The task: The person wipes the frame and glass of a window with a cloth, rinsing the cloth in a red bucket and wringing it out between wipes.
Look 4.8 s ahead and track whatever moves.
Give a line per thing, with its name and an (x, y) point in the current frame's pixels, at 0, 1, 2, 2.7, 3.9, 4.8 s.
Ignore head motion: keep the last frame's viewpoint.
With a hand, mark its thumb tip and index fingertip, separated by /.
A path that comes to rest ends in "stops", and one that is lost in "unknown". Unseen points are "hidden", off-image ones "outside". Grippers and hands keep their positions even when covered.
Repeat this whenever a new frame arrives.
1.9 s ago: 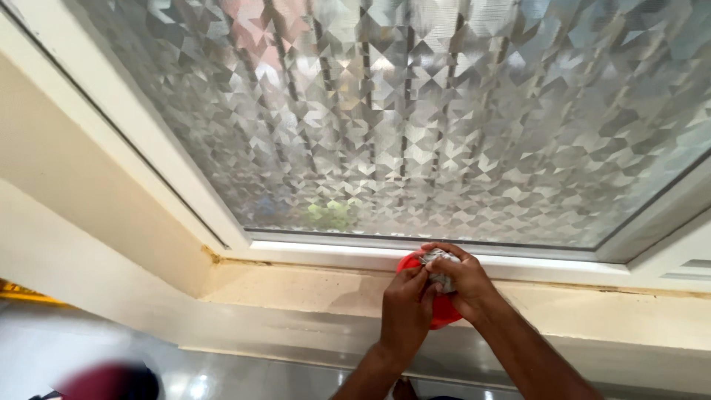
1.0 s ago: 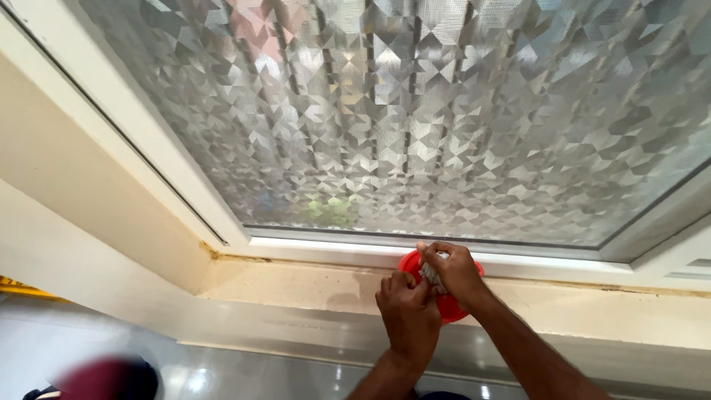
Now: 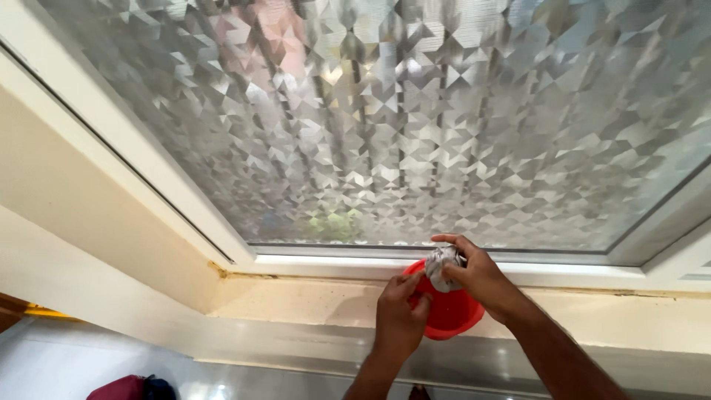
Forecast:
grey-beige cloth: (444, 269) (468, 280) (454, 286) (456, 299) (440, 265) (456, 290)
left hand: (429, 294)/(424, 269) (455, 281)/(452, 268) (437, 297)/(436, 280) (446, 308)/(446, 300) (416, 293)/(418, 278) (454, 363)/(444, 319)
right hand: (442, 270)/(433, 242) (457, 261)/(453, 252) (462, 274)/(455, 257) (455, 274)/(455, 273) (423, 282)/(439, 248) (446, 304)/(462, 270)

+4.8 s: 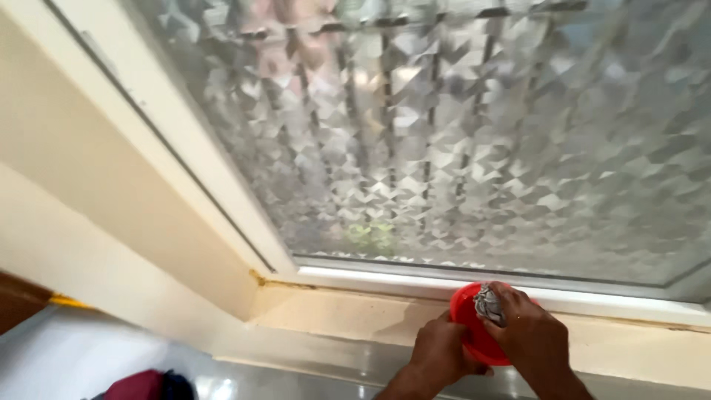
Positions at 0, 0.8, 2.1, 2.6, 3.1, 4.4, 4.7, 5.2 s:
grey-beige cloth: (490, 304) (371, 326) (262, 310) (260, 312) (296, 307) (524, 220) (647, 126) (552, 45)
small red plastic bucket with handle: (480, 324) (360, 326) (253, 329) (247, 330) (263, 324) stops
left hand: (487, 378)/(477, 333) (366, 372)/(355, 345) (260, 368)/(244, 353) (259, 366)/(232, 344) (274, 317)/(271, 293) (476, 124)/(453, 121) outside outside
right hand: (479, 318)/(497, 284) (366, 345)/(369, 300) (253, 325)/(265, 289) (259, 316)/(267, 290) (315, 304)/(310, 282) (527, 211)/(519, 166) (655, 180)/(653, 6) outside

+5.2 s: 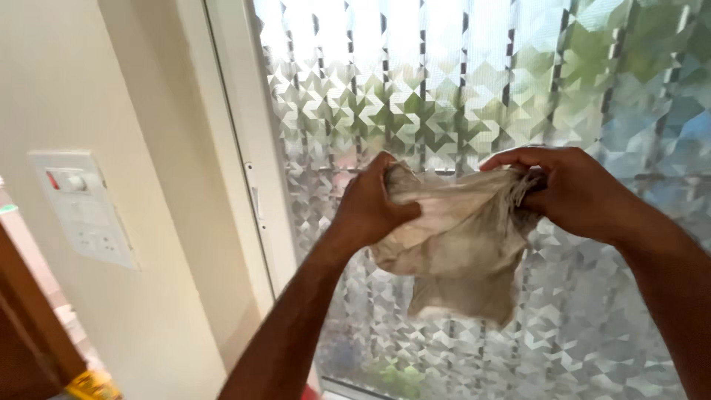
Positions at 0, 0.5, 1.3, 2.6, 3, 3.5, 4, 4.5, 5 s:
grey-beige cloth: (461, 237) (414, 256) (442, 271) (443, 305) (391, 273) (371, 271) (398, 290) (423, 294) (429, 269)
left hand: (425, 207)/(396, 171) (393, 155)/(391, 139) (382, 185)/(389, 171) (439, 224)/(444, 236) (396, 170)/(411, 171) (335, 167)/(355, 180) (312, 187)/(334, 201) (283, 197)/(307, 203) (284, 217)/(287, 206)
right hand: (519, 207)/(490, 175) (509, 237)/(486, 199) (470, 244)/(488, 222) (476, 277)/(479, 264) (473, 298)/(451, 299) (487, 330)/(485, 329) (531, 297)/(525, 279) (549, 243)/(531, 242) (535, 203)/(523, 212)

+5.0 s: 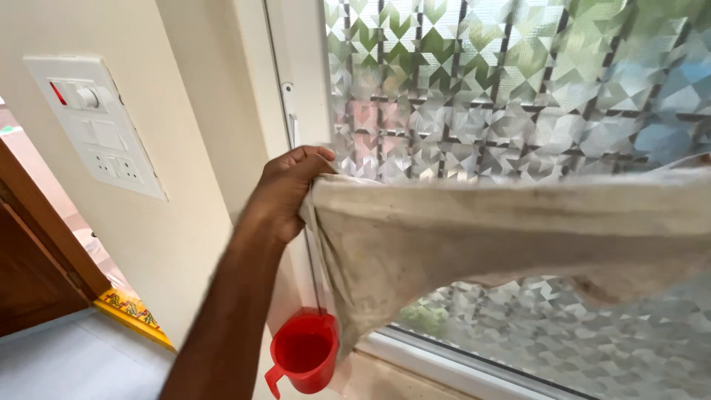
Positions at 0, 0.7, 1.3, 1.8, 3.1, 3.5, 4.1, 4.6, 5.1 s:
grey-beige cloth: (500, 236) (516, 247) (509, 224) (501, 233) (508, 247) (491, 226) (514, 207) (528, 221) (515, 252)
left hand: (325, 166)/(327, 153) (361, 192)/(367, 180) (349, 159)/(353, 162) (329, 152)/(338, 166) (433, 226)/(421, 209) (424, 157)/(407, 150) (436, 223)/(434, 183) (417, 184)/(431, 169) (420, 213)/(436, 205)
right hand: (642, 160)/(616, 170) (647, 154)/(622, 166) (663, 144)/(636, 158) (626, 136)/(604, 156) (588, 167)/(558, 167) (574, 152)/(545, 165) (556, 183)/(551, 168) (576, 228)/(567, 196) (575, 239)/(557, 213)

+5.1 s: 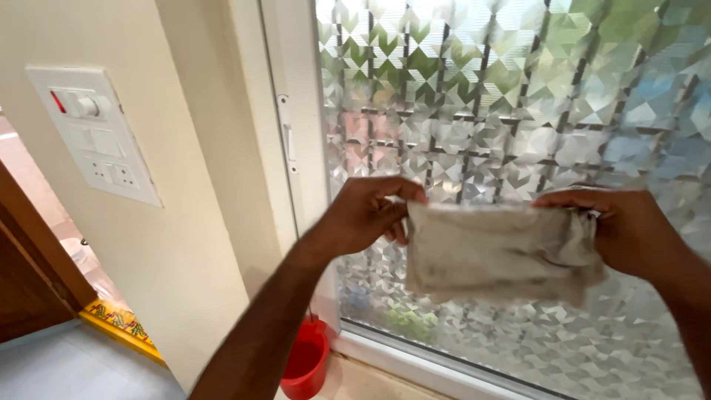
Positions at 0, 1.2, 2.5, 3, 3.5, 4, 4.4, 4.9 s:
grey-beige cloth: (500, 250) (501, 195) (391, 91) (412, 162) (491, 94) (360, 68) (344, 71) (327, 110)
white-framed sliding window panel: (531, 150) (531, 150) (531, 150) (531, 150) (531, 150) (493, 149) (476, 135) (468, 133)
left hand: (409, 213)/(424, 205) (423, 148)/(425, 147) (324, 95)/(300, 71) (337, 113)/(304, 86) (333, 118)/(307, 87) (337, 140)/(291, 105) (340, 142)/(293, 116) (345, 148)/(297, 123)
right hand: (557, 237)/(539, 212) (597, 188)/(585, 173) (348, 129)/(338, 90) (379, 176)/(380, 141) (470, 77)/(513, 38) (336, 98)/(327, 53) (335, 96)/(327, 96) (322, 135)/(306, 119)

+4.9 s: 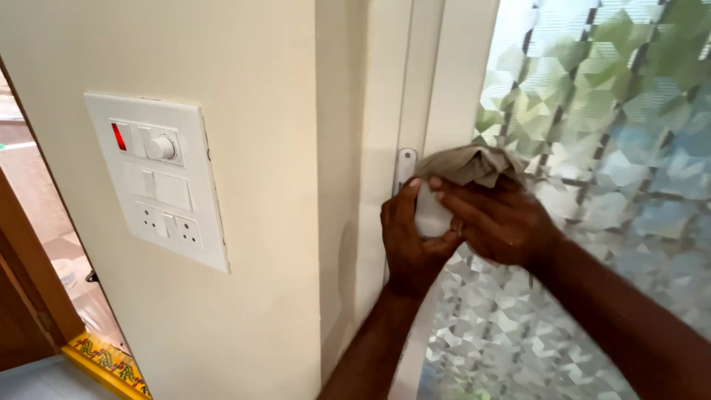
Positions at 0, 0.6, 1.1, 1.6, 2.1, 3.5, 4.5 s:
grey-beige cloth: (472, 178) (561, 221) outside outside (649, 214) outside (487, 193)
white-framed sliding window panel: (611, 206) (668, 216) outside outside outside outside hidden
left hand: (465, 218)/(418, 188) (461, 233)/(421, 202) (445, 246)/(419, 221) (644, 294)/(630, 278) (658, 322)/(647, 309) (435, 220)/(459, 198) (410, 213)/(407, 177)
right hand: (455, 207)/(444, 189) (530, 253)/(527, 228) (673, 263)/(677, 231) outside (603, 272)/(587, 228) (666, 296)/(664, 267) (465, 236)/(448, 212)

